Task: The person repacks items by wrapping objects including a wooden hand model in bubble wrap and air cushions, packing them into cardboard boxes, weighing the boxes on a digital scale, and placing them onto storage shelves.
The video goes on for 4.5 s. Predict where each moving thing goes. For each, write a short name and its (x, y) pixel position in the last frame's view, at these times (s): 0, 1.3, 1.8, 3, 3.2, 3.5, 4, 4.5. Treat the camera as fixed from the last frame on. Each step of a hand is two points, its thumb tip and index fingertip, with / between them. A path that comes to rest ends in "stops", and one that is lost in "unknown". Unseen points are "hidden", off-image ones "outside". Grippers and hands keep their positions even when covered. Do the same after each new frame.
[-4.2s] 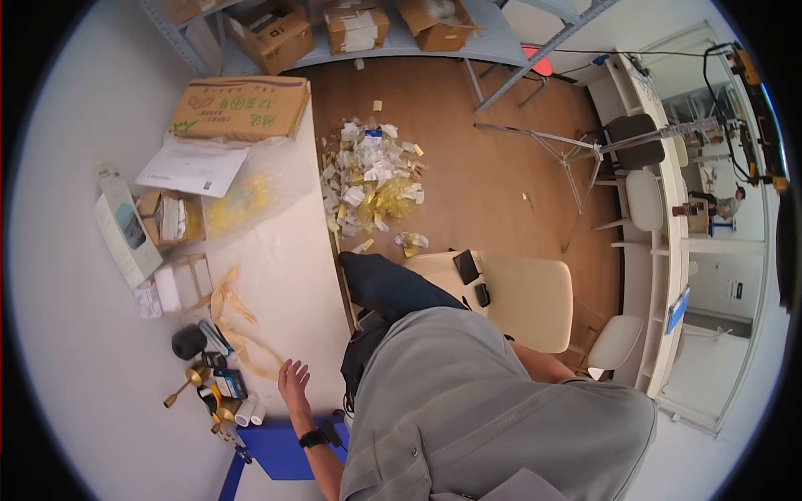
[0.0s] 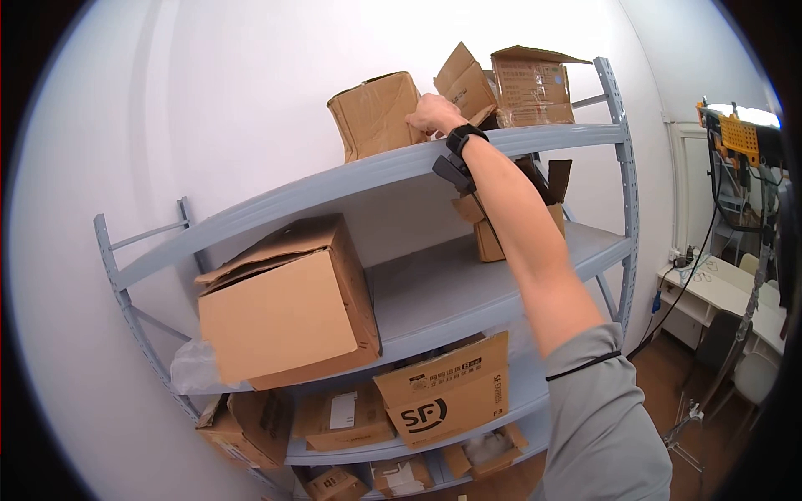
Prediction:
crumpled cardboard box with white labels: hidden hidden (475, 114) outside outside outside outside outside

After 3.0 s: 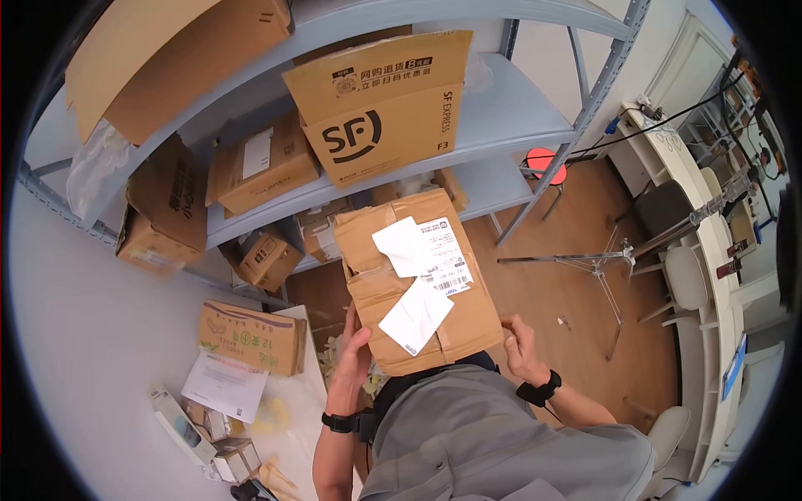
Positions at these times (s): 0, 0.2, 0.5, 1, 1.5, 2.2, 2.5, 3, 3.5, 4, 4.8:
crumpled cardboard box with white labels: (417, 282) (410, 293) (408, 303) (414, 303) (420, 302) (426, 301) (426, 301) (431, 300) (438, 303) (433, 301) (451, 300)
small clear bubble wrap piece: hidden hidden hidden hidden hidden (414, 317) (418, 310) (426, 311) (426, 305) (432, 315) (432, 302)
left hand: (364, 328)/(363, 299) (370, 340)/(357, 311) (381, 354)/(350, 319) (382, 354)/(354, 311) (397, 346)/(363, 305) (403, 356)/(369, 309) (385, 321)/(367, 304) (414, 335)/(420, 330) (401, 323)/(406, 323) (420, 340)/(419, 339) (403, 314)/(409, 314)
right hand: (491, 340)/(494, 322) (468, 309)/(475, 272) (422, 282)/(426, 278) (431, 275)/(434, 272) (432, 296)/(428, 285) (446, 349)/(438, 339) (449, 340)/(439, 331) (447, 320)/(437, 284) (453, 256)/(445, 228) (492, 246)/(486, 227) (454, 261)/(425, 213)

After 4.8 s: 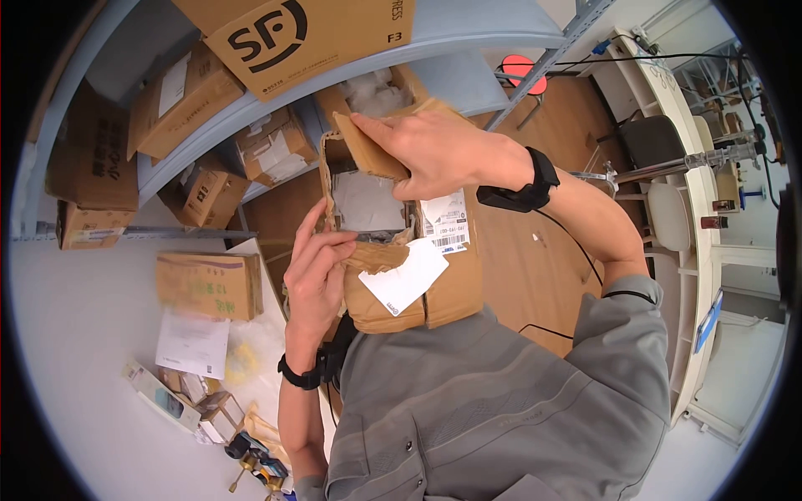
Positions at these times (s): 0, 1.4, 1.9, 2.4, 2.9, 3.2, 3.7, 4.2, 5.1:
crumpled cardboard box with white labels: (403, 232) (407, 231) (438, 231) (430, 227) (413, 236) (412, 233) (422, 232) (408, 225) (417, 222)
small clear bubble wrap piece: (378, 234) (410, 261) (432, 262) (428, 251) (428, 211) (401, 248) (427, 256) (418, 255) (403, 254)
left hand: (343, 251)/(350, 252) (393, 308)/(397, 304) (431, 292)/(436, 298) (408, 295)/(409, 297) (410, 279)/(408, 277) (402, 280)/(399, 281) (420, 280)/(418, 280) (396, 289)/(398, 289) (401, 291)/(409, 282)
right hand: (407, 179)/(364, 117) (480, 218)/(476, 154) (464, 272)/(463, 268) (440, 258)/(441, 237) (442, 170)/(441, 176) (427, 254)/(416, 239) (414, 215)/(413, 184) (416, 289)/(401, 252) (417, 257)/(427, 233)

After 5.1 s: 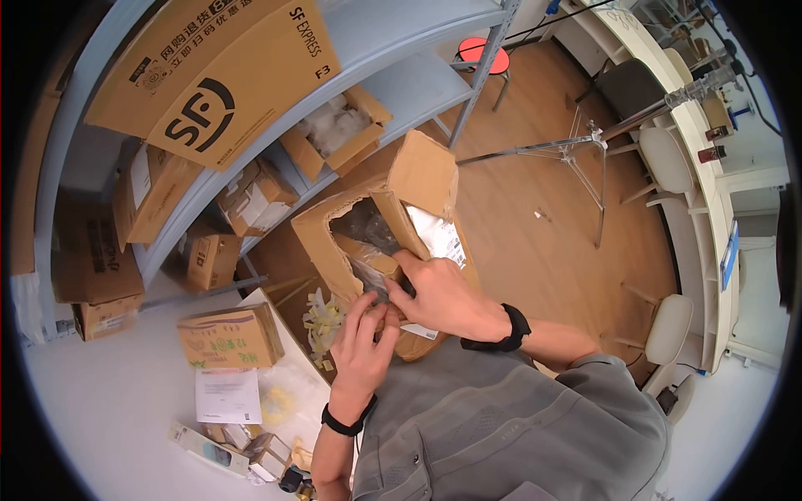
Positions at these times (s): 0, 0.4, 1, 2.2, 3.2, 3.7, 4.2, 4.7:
crumpled cardboard box with white labels: (386, 257) (387, 260) (391, 267) (400, 257) (409, 256) (396, 262) (385, 265) (383, 262)
small clear bubble wrap piece: (380, 291) (395, 291) (420, 277) (384, 295) (392, 282) (396, 276) (406, 293) (402, 293)
left hand: (386, 325)/(390, 317) (396, 325)/(399, 321) (406, 319)/(403, 320) (369, 313)/(370, 311) (428, 313)/(428, 309) (407, 318)/(407, 314) (406, 317)/(402, 316) (397, 319)/(400, 306)
right hand: (393, 291)/(400, 264) (419, 270)/(432, 245) (383, 209)/(388, 189) (394, 293)/(376, 279) (420, 252)/(430, 239) (397, 275)/(388, 252) (420, 295)/(402, 290) (412, 294)/(409, 289)

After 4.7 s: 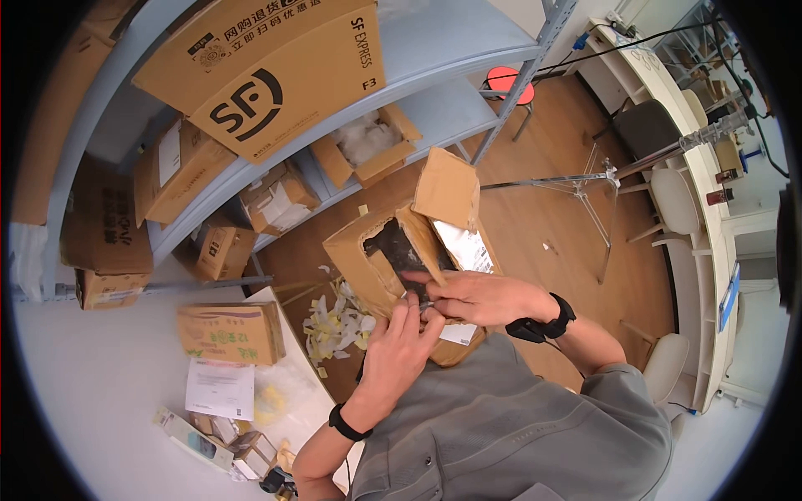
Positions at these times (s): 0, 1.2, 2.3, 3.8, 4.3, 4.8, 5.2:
crumpled cardboard box with white labels: (411, 273) (427, 267) (522, 145) hidden hidden hidden hidden
small clear bubble wrap piece: (426, 304) (455, 299) (508, 106) hidden hidden hidden hidden
left hand: (417, 329)/(423, 316) (438, 328)/(442, 318) (445, 169)/(443, 166) unknown
right hand: (437, 306)/(432, 302) (477, 300)/(463, 293) (585, 301)/(621, 204) unknown

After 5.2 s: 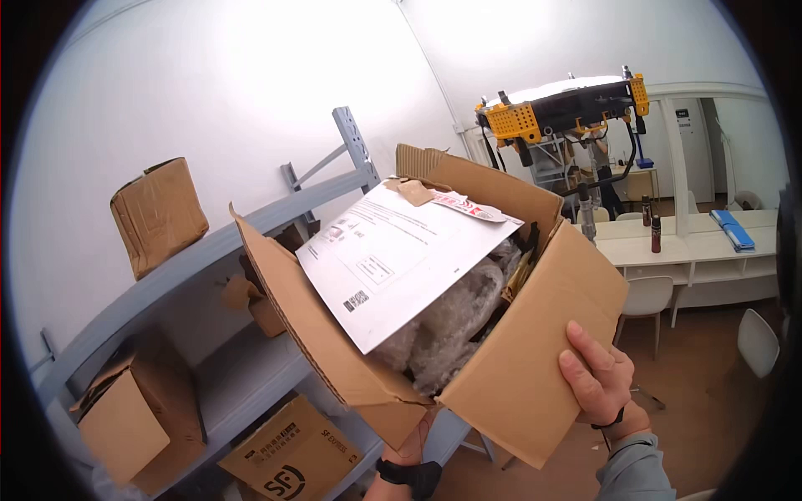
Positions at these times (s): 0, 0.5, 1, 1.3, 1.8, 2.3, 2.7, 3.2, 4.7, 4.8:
open cardboard box with printed side: (432, 301) (443, 451) (446, 452) (441, 440) (436, 443) (449, 449) (452, 456) (457, 459) (462, 443) (460, 442)
white SF document envelope: (395, 257) (419, 427) (426, 429) (421, 416) (423, 418) (431, 419) (402, 406) (408, 337) (430, 335) (430, 330)
large bubble wrap wad with tape: (451, 319) (459, 475) (464, 475) (466, 461) (477, 463) (485, 465) (479, 464) (463, 428) (467, 411) (466, 411)
left hand: (397, 385)/(403, 364) (442, 481)/(450, 472) (445, 480)/(451, 475) (450, 467)/(456, 465) (451, 487)/(455, 488) (465, 492)/(465, 495) outside (462, 493)/(462, 497) (466, 469)/(470, 472) (464, 469)/(468, 472)
right hand: (558, 375)/(556, 360) outside/(523, 500) (530, 500)/(516, 493) (524, 482)/(511, 478) (504, 470)/(484, 462) (469, 430)/(452, 408) (442, 414)/(417, 402) (451, 332)/(453, 340) (478, 343)/(471, 351) (475, 349)/(472, 355)

